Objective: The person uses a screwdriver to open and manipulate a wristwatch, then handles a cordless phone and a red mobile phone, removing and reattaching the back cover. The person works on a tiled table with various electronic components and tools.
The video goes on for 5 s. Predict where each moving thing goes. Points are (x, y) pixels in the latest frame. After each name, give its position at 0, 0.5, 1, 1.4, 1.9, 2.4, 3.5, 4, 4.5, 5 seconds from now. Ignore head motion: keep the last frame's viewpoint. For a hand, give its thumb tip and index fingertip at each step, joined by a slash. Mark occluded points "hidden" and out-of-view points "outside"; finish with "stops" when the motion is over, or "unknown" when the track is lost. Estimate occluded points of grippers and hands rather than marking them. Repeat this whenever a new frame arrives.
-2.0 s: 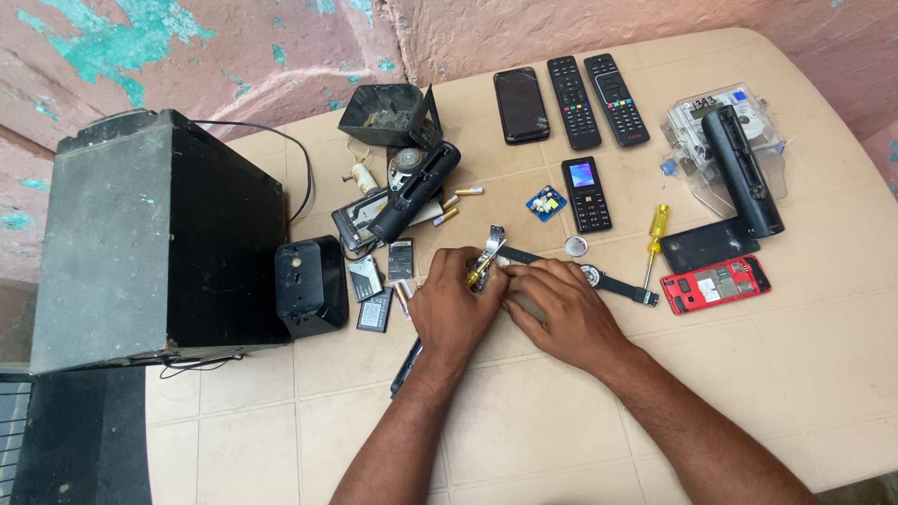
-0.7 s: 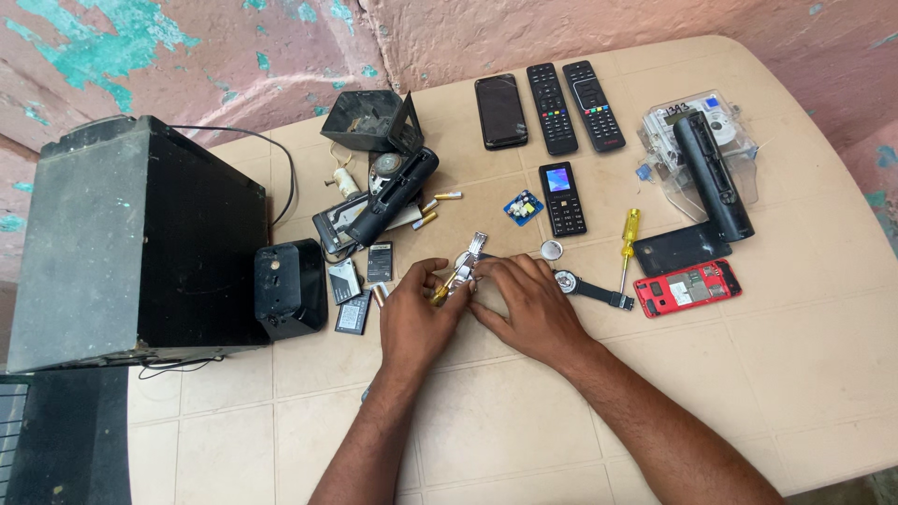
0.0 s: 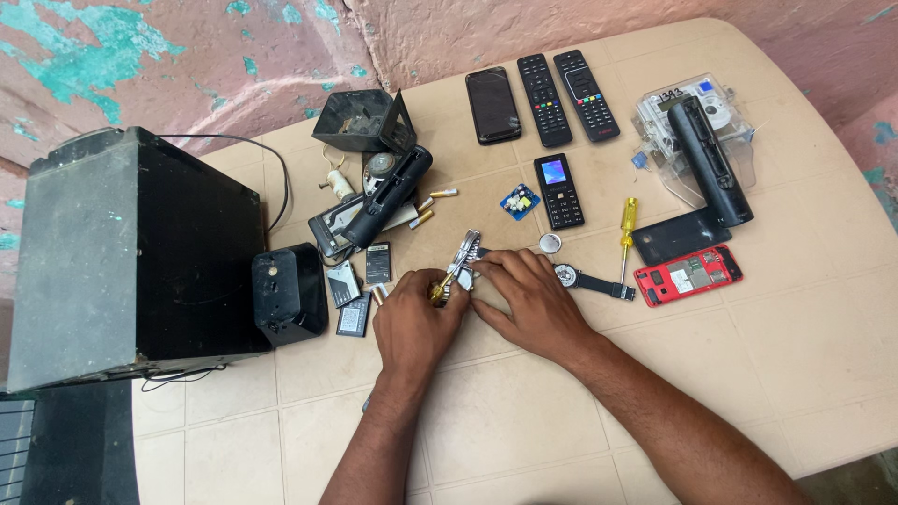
silver metal-band wristwatch: (460, 269) (460, 266) (451, 277) (447, 283) (445, 282) (446, 283) (451, 282) (450, 284) (453, 287) (464, 285)
left hand: (457, 287)/(440, 279) (452, 285)/(435, 276) (422, 291)/(418, 291) (430, 317)/(428, 302) (425, 315)/(428, 301) (430, 314)/(427, 302) (440, 313)/(437, 322) (454, 309)/(457, 297) (434, 313)/(436, 308) (438, 297)/(429, 288)
right hand: (477, 308)/(477, 265) (473, 309)/(474, 262) (473, 302)/(473, 272) (469, 302)/(449, 267) (461, 298)/(444, 267) (461, 286)/(448, 269) (463, 304)/(449, 277) (466, 302)/(450, 275) (469, 306)/(452, 278) (470, 303)/(457, 282)

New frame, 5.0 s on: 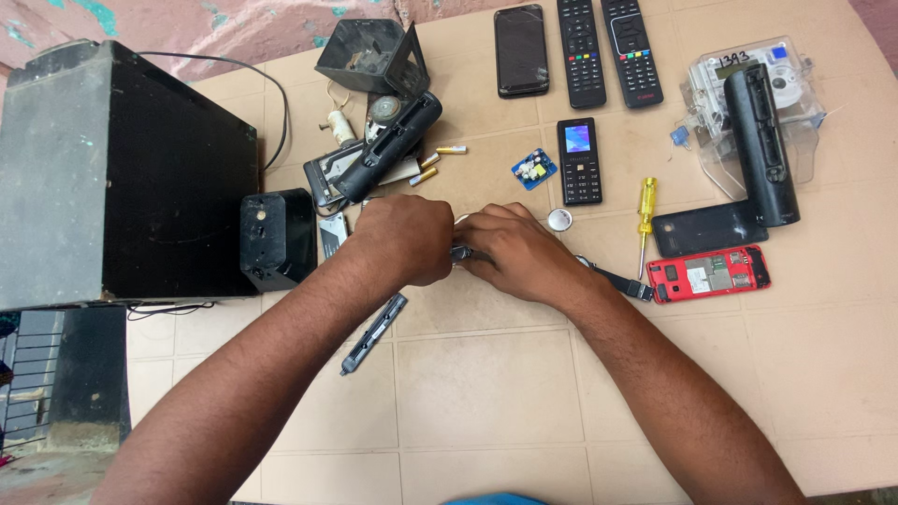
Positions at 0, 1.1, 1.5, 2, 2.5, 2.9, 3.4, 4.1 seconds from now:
silver metal-band wristwatch: (460, 252) (452, 259) (445, 254) (444, 249) (442, 251) (449, 252) (446, 249) (442, 248)
yellow-handled screwdriver: hidden hidden (404, 281) (412, 272) (414, 271) (417, 271) (412, 264) (413, 278)
left hand: (430, 263)/(422, 251) (423, 287)/(429, 267) (424, 273)/(426, 254) (428, 272)/(421, 247) (427, 270)/(414, 232) (427, 273)/(421, 250) (424, 262)/(416, 246) (417, 286)/(413, 269)
right hand: (463, 273)/(453, 249) (458, 268)/(451, 244) (458, 261)/(449, 235) (457, 235)/(454, 224) (459, 254)/(452, 227) (474, 263)/(458, 228) (464, 254)/(454, 240) (454, 271)/(448, 242)

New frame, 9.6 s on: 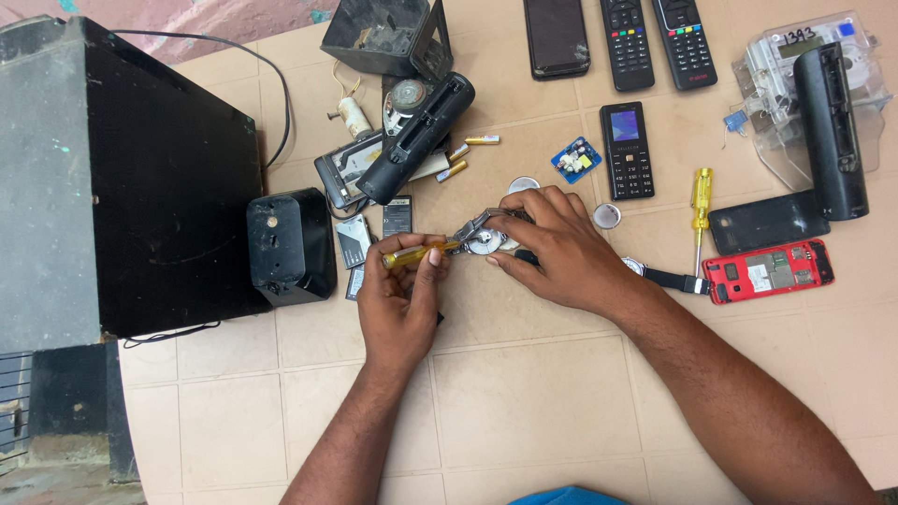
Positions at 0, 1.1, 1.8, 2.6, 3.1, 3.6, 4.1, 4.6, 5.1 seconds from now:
yellow-handled screwdriver: (424, 252) (447, 275) (427, 267) (422, 267) (426, 266) (418, 271) (428, 274) (438, 275) (444, 276)
left hand: (435, 258)/(420, 239) (463, 275)/(438, 274) (440, 265)/(425, 264) (438, 265)/(421, 265) (443, 263)/(423, 266) (435, 265)/(416, 269) (442, 270)/(426, 271) (452, 273)/(434, 273) (454, 276)/(439, 275)
right hand: (491, 268)/(490, 227) (493, 266)/(491, 225) (491, 264)/(484, 241) (487, 252)/(486, 235) (474, 245)/(483, 235) (479, 242)/(488, 231) (552, 243)/(565, 243) (603, 247)/(603, 230) (609, 293)/(614, 252)

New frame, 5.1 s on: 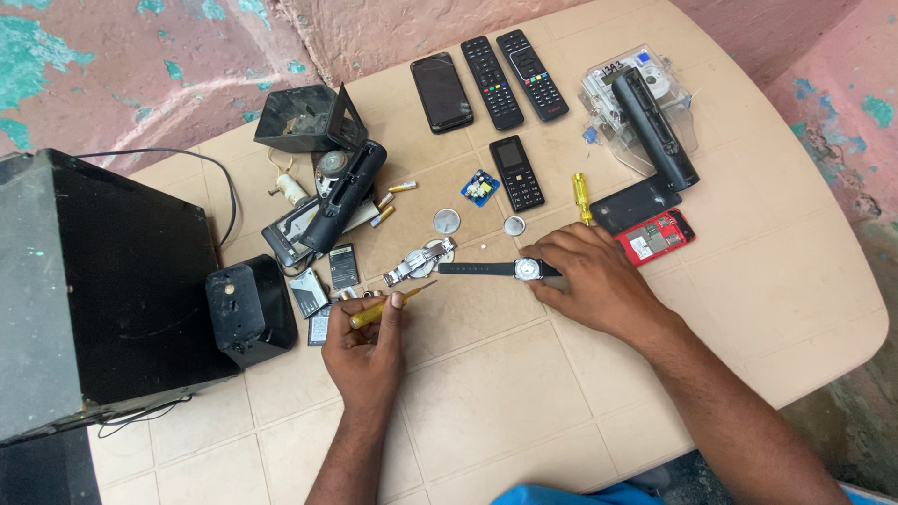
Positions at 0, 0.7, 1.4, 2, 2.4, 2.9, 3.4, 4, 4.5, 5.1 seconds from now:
yellow-handled screwdriver: (387, 304) (446, 320) (445, 319) (447, 319) (451, 320) (458, 328) (466, 325) (477, 332) (466, 328) (480, 328)
black-strap wristwatch: (528, 268) (483, 263) (486, 268) (481, 268) (480, 269) (477, 267) (474, 265) stops
left hand: (396, 303)/(383, 305) (450, 326)/(437, 313) (456, 321)/(447, 303) (459, 321)/(450, 305) (465, 320)/(454, 306) (472, 324)/(461, 309) (480, 328)/(469, 313) (487, 330)/(478, 323) (480, 329)/(472, 312) (488, 330)/(480, 321)
right hand: (530, 289)/(526, 254) (492, 296)/(480, 265) (492, 302)/(476, 272) (492, 303)/(475, 272) (492, 305)/(477, 275) (489, 301)/(477, 271) (485, 299)/(477, 269) stops

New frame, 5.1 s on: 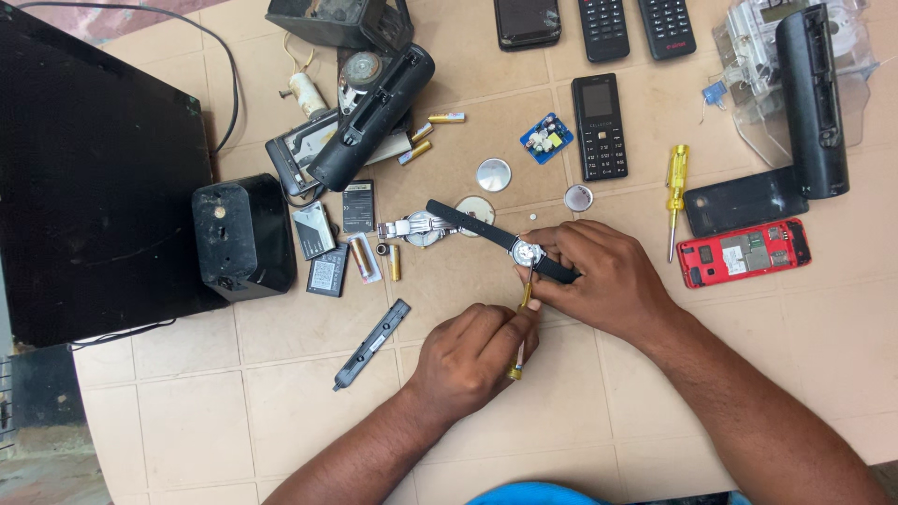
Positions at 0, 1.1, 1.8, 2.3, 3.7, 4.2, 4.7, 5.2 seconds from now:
yellow-handled screwdriver: (523, 323) (505, 321) (496, 324) (460, 296) (440, 249) (412, 249) stops
black-strap wristwatch: (526, 254) (522, 250) (519, 250) (521, 238) (491, 221) (493, 226) stops
left hand: (532, 326)/(526, 316) (517, 318)/(511, 304) (519, 313)/(503, 304) (483, 297)/(475, 280) (445, 244)/(470, 234) (431, 242)/(443, 226) stops
right hand: (527, 279)/(535, 243) (519, 271)/(529, 239) (518, 275)/(523, 238) (542, 258)/(535, 223) (515, 226)/(506, 213) stops

